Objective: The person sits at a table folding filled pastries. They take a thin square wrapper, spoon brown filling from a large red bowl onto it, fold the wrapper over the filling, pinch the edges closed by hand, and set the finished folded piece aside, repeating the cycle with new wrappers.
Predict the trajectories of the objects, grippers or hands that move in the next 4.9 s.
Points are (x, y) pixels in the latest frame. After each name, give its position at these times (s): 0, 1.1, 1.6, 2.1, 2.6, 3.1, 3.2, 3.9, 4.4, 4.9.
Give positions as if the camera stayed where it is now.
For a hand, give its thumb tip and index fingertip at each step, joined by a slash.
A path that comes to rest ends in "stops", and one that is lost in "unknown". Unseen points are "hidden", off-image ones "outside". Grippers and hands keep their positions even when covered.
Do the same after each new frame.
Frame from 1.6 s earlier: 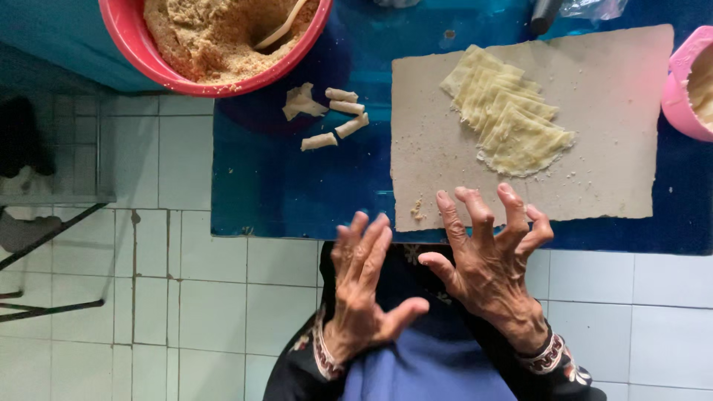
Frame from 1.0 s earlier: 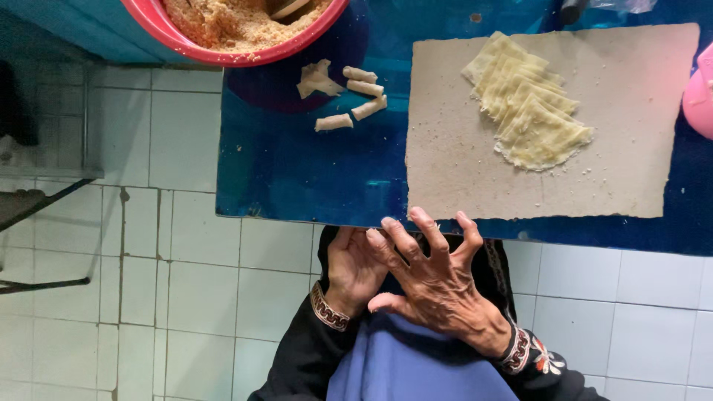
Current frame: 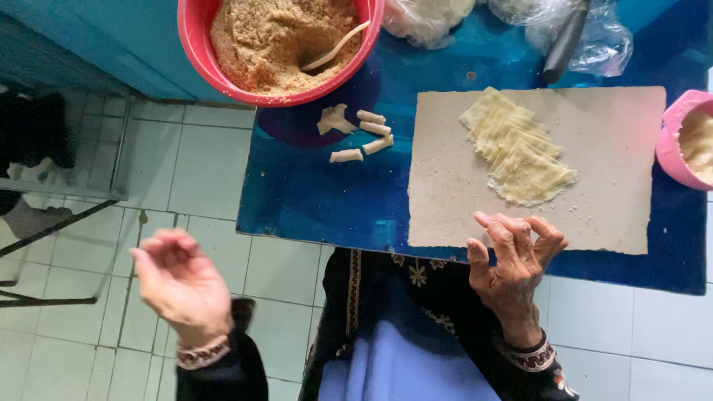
left hand: (132, 257)/(161, 253) (294, 228)/(269, 200) (298, 222)/(271, 194) (305, 220)/(282, 191) (298, 226)/(276, 198) (300, 225)/(280, 199) (300, 225)/(281, 199) (282, 249)/(273, 225) (277, 255)/(267, 227) (289, 225)/(277, 198)
right hand: (469, 236)/(479, 218) (642, 232)/(690, 217) (649, 227)/(681, 206) unknown

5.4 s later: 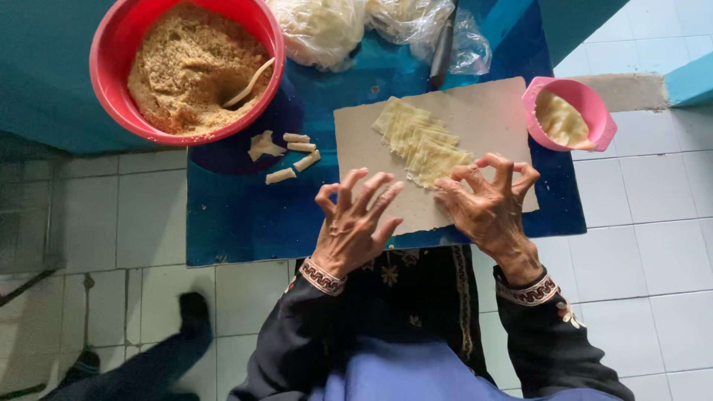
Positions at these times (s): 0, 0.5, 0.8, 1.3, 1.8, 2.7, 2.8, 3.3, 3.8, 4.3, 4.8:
white plastic spoon: (248, 87) (248, 87) (248, 87) (248, 87) (248, 87) (252, 87) (257, 90) (249, 77) (246, 77) (346, 119) (381, 199)
thin pale pastry wrapper: (441, 163) (438, 164) (439, 169) (456, 112) (366, 190) (374, 197) (377, 196) (377, 197) (373, 204) (387, 198) (383, 197)
left hand: (398, 221)/(399, 183) (409, 232)/(412, 185) (410, 233)/(410, 187) (412, 232)/(411, 186) (366, 220)/(354, 186) (369, 209)/(358, 205) (369, 209)/(360, 204) (372, 214)/(362, 205) (365, 222)/(360, 198) (366, 218)/(358, 201) (359, 214)/(365, 194)
right hand: (439, 195)/(440, 185) (433, 190)/(440, 184) (444, 171)/(448, 164) (470, 96)/(476, 99) (374, 198)/(371, 190) (271, 81)/(274, 70) (276, 79)/(279, 71) (261, 60)/(263, 59) (267, 52)/(267, 63) (387, 99)/(371, 100) (411, 184)/(400, 185)

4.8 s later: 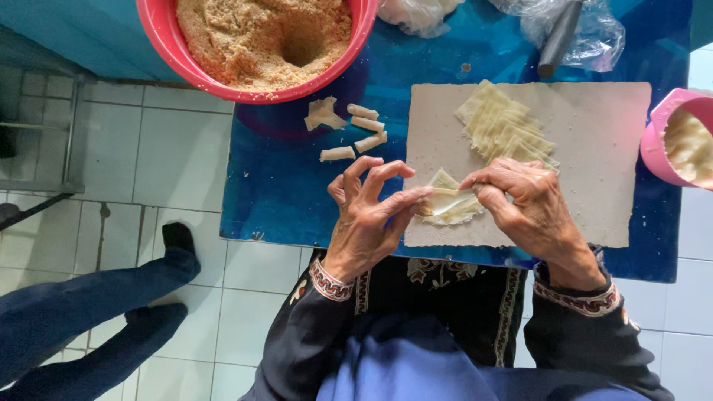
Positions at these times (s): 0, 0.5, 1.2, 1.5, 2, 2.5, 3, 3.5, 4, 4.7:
white plastic spoon: (448, 202) (445, 212) (450, 227) (481, 256) (477, 248) (478, 210) (412, 91) (314, 50) (433, 119) (462, 200)
left hand: (415, 211)/(430, 192) (424, 222)/(416, 206) (400, 198)/(395, 192) (366, 248)/(362, 244) (262, 143)/(265, 140) (333, 172)/(334, 164) (352, 164)/(322, 134) (373, 176)/(336, 138) (372, 195)/(357, 171) (412, 224)/(407, 199)
right hand: (483, 188)/(468, 187) (477, 205)/(462, 201) (489, 224)/(472, 217) (516, 254)/(502, 248) (514, 246)/(498, 241) (515, 213)/(503, 207) (462, 96)/(443, 89) (327, 34)/(324, 38) (485, 115)/(463, 113) (489, 206)/(485, 199)

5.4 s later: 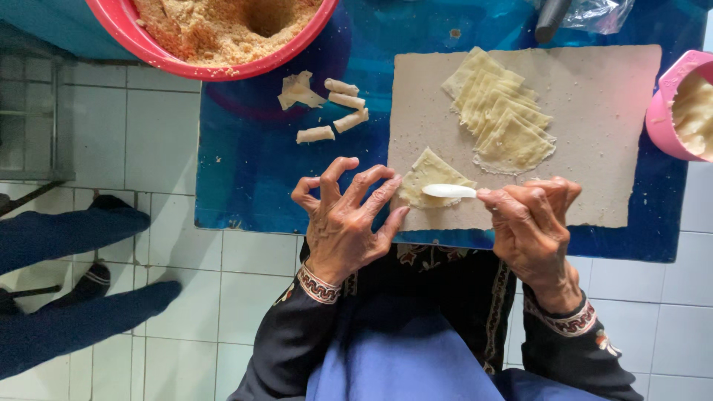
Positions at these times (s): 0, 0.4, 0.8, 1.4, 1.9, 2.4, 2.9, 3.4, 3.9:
white plastic spoon: (458, 192) (458, 193) (456, 193) (458, 118) (256, 49) (263, 45) stops
thin pale pastry wrapper: (432, 179) (432, 180) (434, 180) (438, 179) (441, 173) (425, 183) (418, 180) (418, 179) (418, 174)
left hand: (404, 207)/(397, 181) (404, 207)/(397, 181) (405, 206)/(399, 180) (405, 204)/(394, 172) (384, 203)/(380, 177) (391, 196)/(388, 185) (394, 200)/(395, 192) (402, 196)/(404, 189) (402, 197)/(407, 194)
right hand: (485, 198)/(480, 192) (485, 202)/(479, 196) (487, 201)/(483, 195) (498, 130)/(493, 122) (288, 114)/(274, 65) (464, 197)/(471, 182) (434, 200)/(445, 187) (434, 199)/(438, 186) (425, 209)/(426, 193)

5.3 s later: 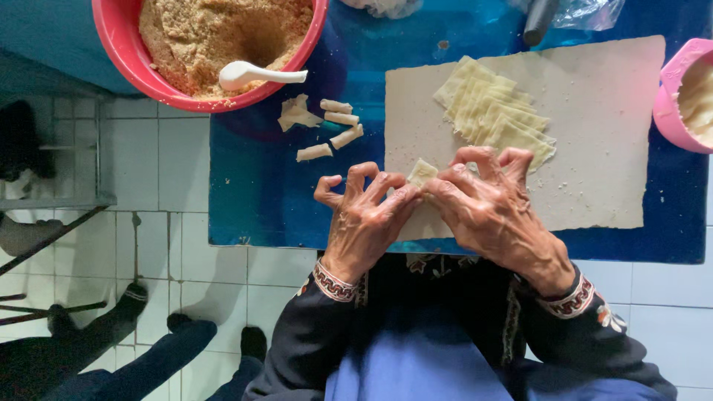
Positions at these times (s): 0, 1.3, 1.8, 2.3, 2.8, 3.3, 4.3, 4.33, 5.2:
thin pale pastry wrapper: (420, 177) (421, 173) (421, 169) (421, 155) (408, 133) (362, 108) stops
thin pale pastry wrapper: (520, 140) (520, 140) (520, 140) (520, 140) (520, 140) (520, 140) (524, 112) (526, 106) (433, 184)
left hand: (416, 202)/(416, 192) (412, 190)/(415, 181) (403, 187)/(413, 175) (382, 176)/(378, 138) (354, 165)/(310, 142) (387, 178)/(368, 135) (484, 204)/(493, 151) (481, 200)/(490, 147) (411, 206)/(404, 197)
right hand: (432, 203)/(425, 188) (433, 185)/(428, 178) (438, 177)/(431, 168) (414, 180)/(428, 134) (403, 142)/(402, 125) (506, 157)/(507, 146) (545, 99)/(542, 96) (551, 94)/(547, 92) (454, 206)/(455, 197)

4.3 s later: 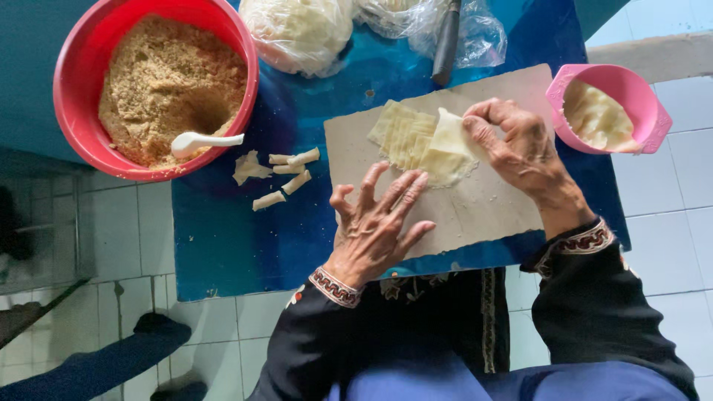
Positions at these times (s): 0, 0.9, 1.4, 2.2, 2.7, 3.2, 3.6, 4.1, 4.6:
white plastic spoon: (204, 141) (204, 141) (204, 141) (227, 83) (230, 81) (384, 160) (409, 204) (406, 217) (417, 221)
thin pale pastry wrapper: (451, 135) (364, 215) (349, 218) (335, 223) (335, 226) (353, 220) stops
left hand: (428, 222)/(425, 175) (368, 237)/(359, 230) (367, 235)/(359, 212) (378, 240)/(364, 212) (366, 241)/(358, 206) (364, 235)/(361, 223) (362, 232)/(358, 223) (365, 236)/(356, 221) (365, 237)/(356, 220)
right hand: (469, 122)/(468, 120) (406, 232)/(404, 223) (232, 146)/(220, 117) (238, 72)/(245, 68) (249, 52)/(252, 57) (413, 145)/(405, 142) (434, 205)/(429, 193) (435, 220)/(425, 212) (448, 224)/(438, 216)

